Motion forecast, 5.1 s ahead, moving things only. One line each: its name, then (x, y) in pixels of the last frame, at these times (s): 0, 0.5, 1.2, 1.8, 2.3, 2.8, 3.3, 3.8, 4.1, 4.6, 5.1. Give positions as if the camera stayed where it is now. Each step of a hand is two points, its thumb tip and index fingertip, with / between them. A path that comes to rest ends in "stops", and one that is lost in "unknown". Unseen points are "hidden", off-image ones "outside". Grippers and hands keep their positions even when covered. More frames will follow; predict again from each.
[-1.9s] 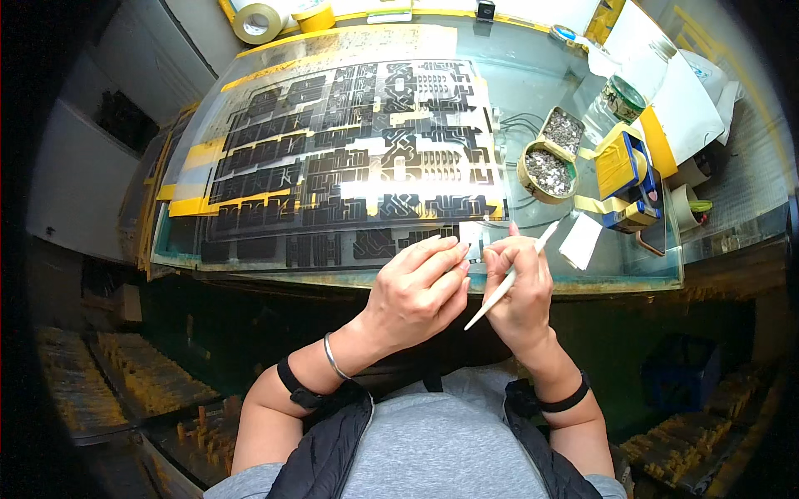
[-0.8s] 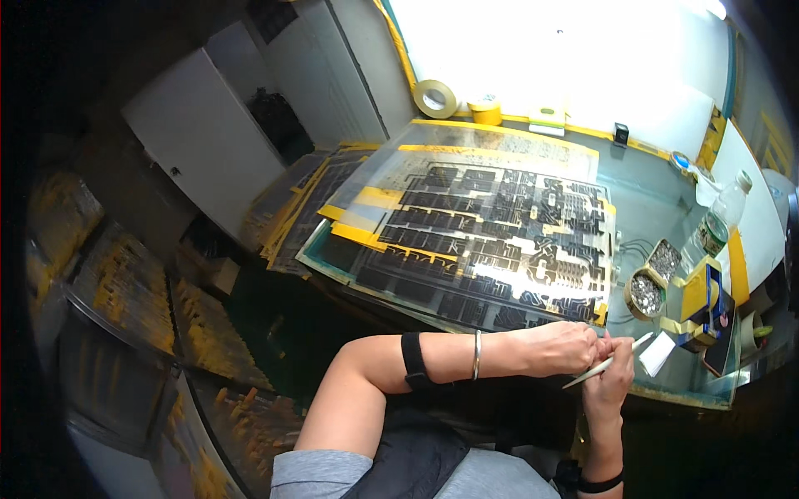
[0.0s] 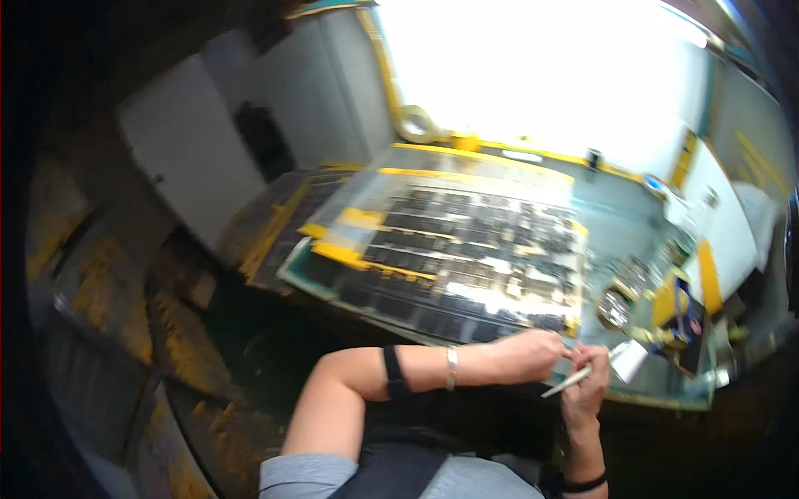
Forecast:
white craft knife: (579, 374) (658, 445) (663, 447) (576, 408) (585, 408) (584, 407) (584, 408) (570, 414) (583, 410) (577, 389) (586, 390)
black circuit film sheets with dense traces: (464, 262) (464, 262) (487, 274) (483, 278) (484, 279) (485, 279) (489, 278) stops
left hand: (546, 365)/(545, 359) (603, 298)/(604, 294) (520, 371)/(535, 353) (534, 384)/(545, 362) (536, 386)/(549, 363) (537, 389)/(548, 364) (533, 392)/(544, 368) (531, 390)/(544, 369) (535, 388)/(543, 369) (550, 370)/(552, 363) (558, 347)/(559, 344)
right hand: (577, 356)/(581, 360) (664, 418)/(666, 423) (676, 427)/(682, 426) (566, 394)/(567, 383) (570, 391)/(570, 386) (567, 393)/(568, 387) (564, 396)/(566, 391) (559, 396)/(560, 392) (568, 380)/(574, 378) (563, 366)/(568, 358) (563, 367)/(575, 356)

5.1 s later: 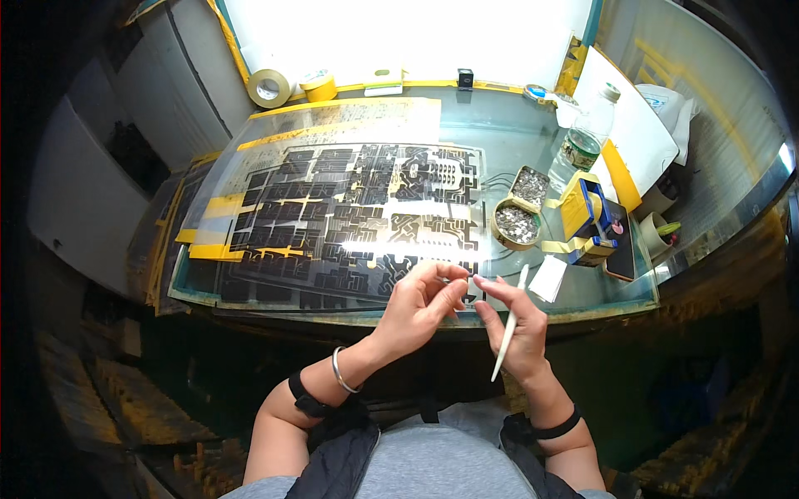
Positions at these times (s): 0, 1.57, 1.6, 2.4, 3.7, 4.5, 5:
white craft knife: (511, 323) (514, 343) (514, 343) (552, 334) (626, 357) (472, 334) (467, 362)
black circuit film sheets with dense traces: (356, 222) (356, 222) (356, 222) (356, 222) (348, 223) (327, 233) (333, 239)
left hand: (463, 284)/(463, 279) (466, 320)/(472, 310) (466, 321)/(472, 310) (455, 298)/(465, 308) (438, 326)/(425, 262) (343, 360)/(353, 355) (337, 351)/(347, 346)
right hand: (476, 304)/(485, 289) (474, 320)/(496, 311) (473, 320)/(495, 312) (512, 311)/(533, 304) (627, 330)/(634, 327) (445, 332)/(444, 312) (417, 374)/(421, 358)

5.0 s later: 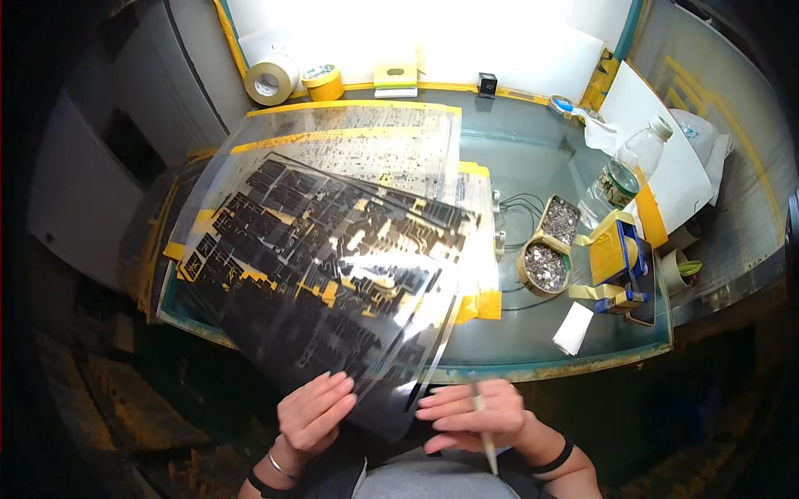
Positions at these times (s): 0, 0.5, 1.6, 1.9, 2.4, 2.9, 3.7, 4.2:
white craft knife: (484, 424) (543, 366) (506, 362) (549, 406) (619, 394) (570, 365) (552, 360) (553, 332)
black circuit film sheets with dense traces: (337, 284) (327, 288) (342, 298) (339, 308) (298, 156) (318, 161) (341, 152) (347, 142)
left hand: (342, 402)/(353, 398) (308, 428)/(315, 426) (389, 431)/(425, 391) (291, 249)/(314, 150) (191, 175)/(194, 170) (309, 192)/(312, 193) (281, 175)/(292, 194) (318, 170)/(320, 167)
right hand: (430, 434)/(436, 420) (505, 342)/(516, 338) (481, 336)/(502, 347) (521, 358)/(537, 378) (601, 339)/(622, 349) (537, 334)/(560, 336) (535, 329)/(538, 321) (531, 309)/(549, 300)

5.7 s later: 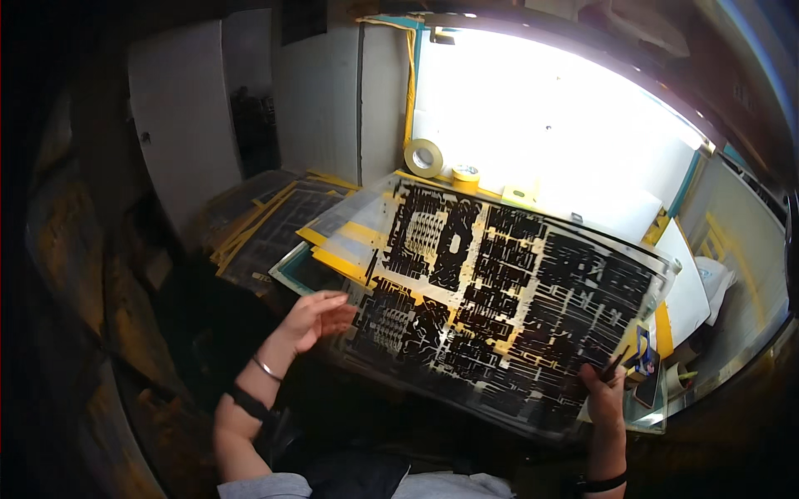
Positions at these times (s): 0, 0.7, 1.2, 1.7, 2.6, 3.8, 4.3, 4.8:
black circuit film sheets with dense traces: (493, 299) (500, 268) (509, 265) (663, 318) (484, 370) (512, 419) (514, 381) (525, 383)
yellow-edged clear sleeve labeled 22096: (431, 273) (431, 273) (431, 273) (431, 273) (394, 252) (404, 265) (398, 259) (406, 271)
left hand: (339, 296)/(346, 298) (383, 259)/(381, 257) (380, 291)/(376, 291) (502, 310)/(502, 286) (381, 347)/(384, 342) (411, 306)/(393, 309) (367, 326)/(365, 321) (425, 334)/(428, 329)
right hand: (581, 369)/(585, 353) (584, 338)/(588, 326) (581, 354)/(585, 335) (678, 422)/(675, 411) (586, 434)/(587, 416) (614, 473)/(612, 458) (578, 442)/(582, 424) (578, 439)/(580, 421)

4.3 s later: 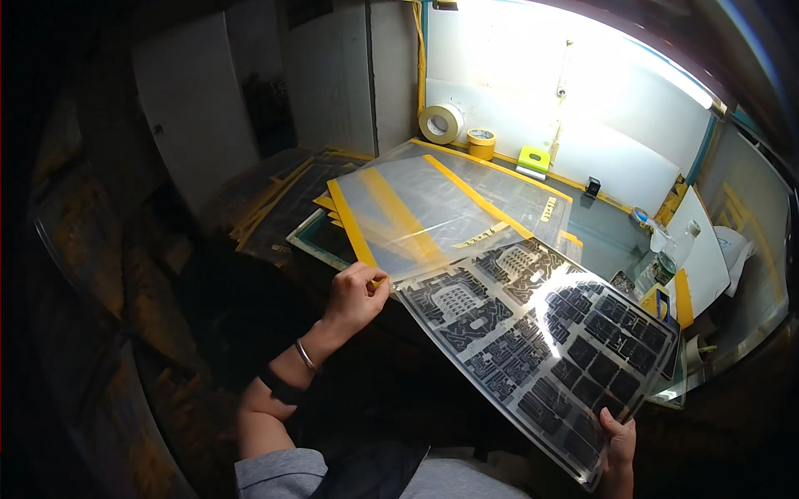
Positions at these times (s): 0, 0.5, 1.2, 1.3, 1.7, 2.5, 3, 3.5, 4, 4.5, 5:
black circuit film sheets with dense traces: (539, 339) (551, 340) (442, 260) (442, 260) (405, 243) (283, 159) hidden hidden hidden hidden hidden
yellow-edged clear sleeve labeled 22096: (418, 218) (427, 231) (443, 259) (442, 261) (406, 243) (283, 159) (302, 192) hidden hidden hidden hidden
yellow-edged clear sleeve labeled 22097: (468, 206) (468, 206) (468, 206) (468, 206) (468, 206) (468, 206) (468, 206) (464, 205) (482, 193) (443, 239) (443, 223)
black circuit film sheets with rectangular panels: (468, 206) (468, 206) (468, 206) (468, 206) (468, 206) (468, 206) (468, 206) (467, 202) (495, 192) (448, 238) (450, 219)
left hand: (387, 282)/(384, 277) (446, 291)/(450, 285) (449, 402)/(436, 405) (460, 377)/(466, 393) (358, 291)/(383, 298) (238, 193)/(240, 191) (263, 220)/(253, 210) (511, 313)/(511, 288) (487, 229)/(499, 221) (433, 347)/(442, 318) (439, 302)/(433, 304)
right hand: (604, 409)/(608, 390) (605, 406)/(607, 386) (495, 358)/(483, 347) (506, 349)/(495, 336) (551, 339)/(547, 329) (560, 335)/(561, 327) (558, 338)/(559, 332) (547, 322)/(560, 307) (538, 318)/(541, 312) (532, 321)/(535, 311) (586, 255)/(579, 244)

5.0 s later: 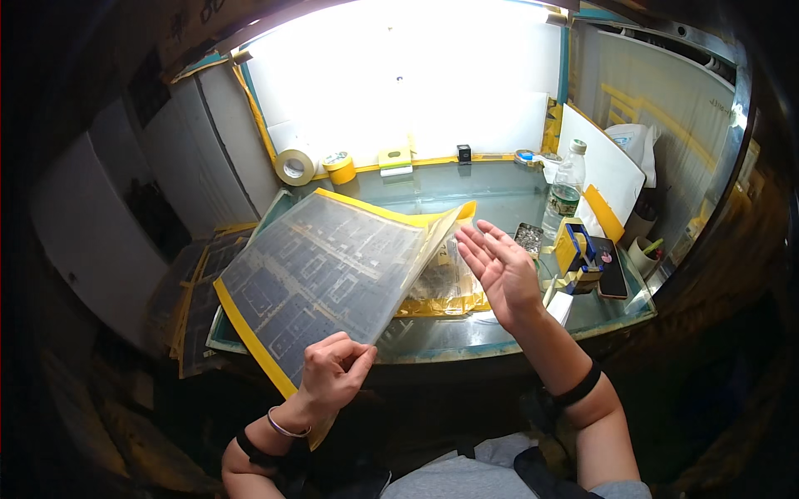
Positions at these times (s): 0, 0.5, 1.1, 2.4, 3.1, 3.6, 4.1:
yellow-edged clear sleeve labeled 22097: (331, 281) (332, 282) (341, 291) (343, 257) (293, 236) (269, 280) (212, 318)
black circuit film sheets with rectangular panels: (331, 281) (331, 281) (341, 291) (414, 252) (471, 246) (526, 243) (485, 246)
left hand: (371, 350)/(366, 355) (372, 351)/(368, 355) (409, 304)/(407, 320) (219, 307)/(210, 311) (218, 277)/(224, 276) (255, 305)/(255, 327) (331, 226)/(285, 137)
right hand: (490, 233)/(478, 222) (490, 210)/(478, 206) (412, 317)/(395, 321) (566, 287)/(557, 274) (639, 323)/(637, 303) (677, 409)/(682, 387) (634, 315)/(635, 299)

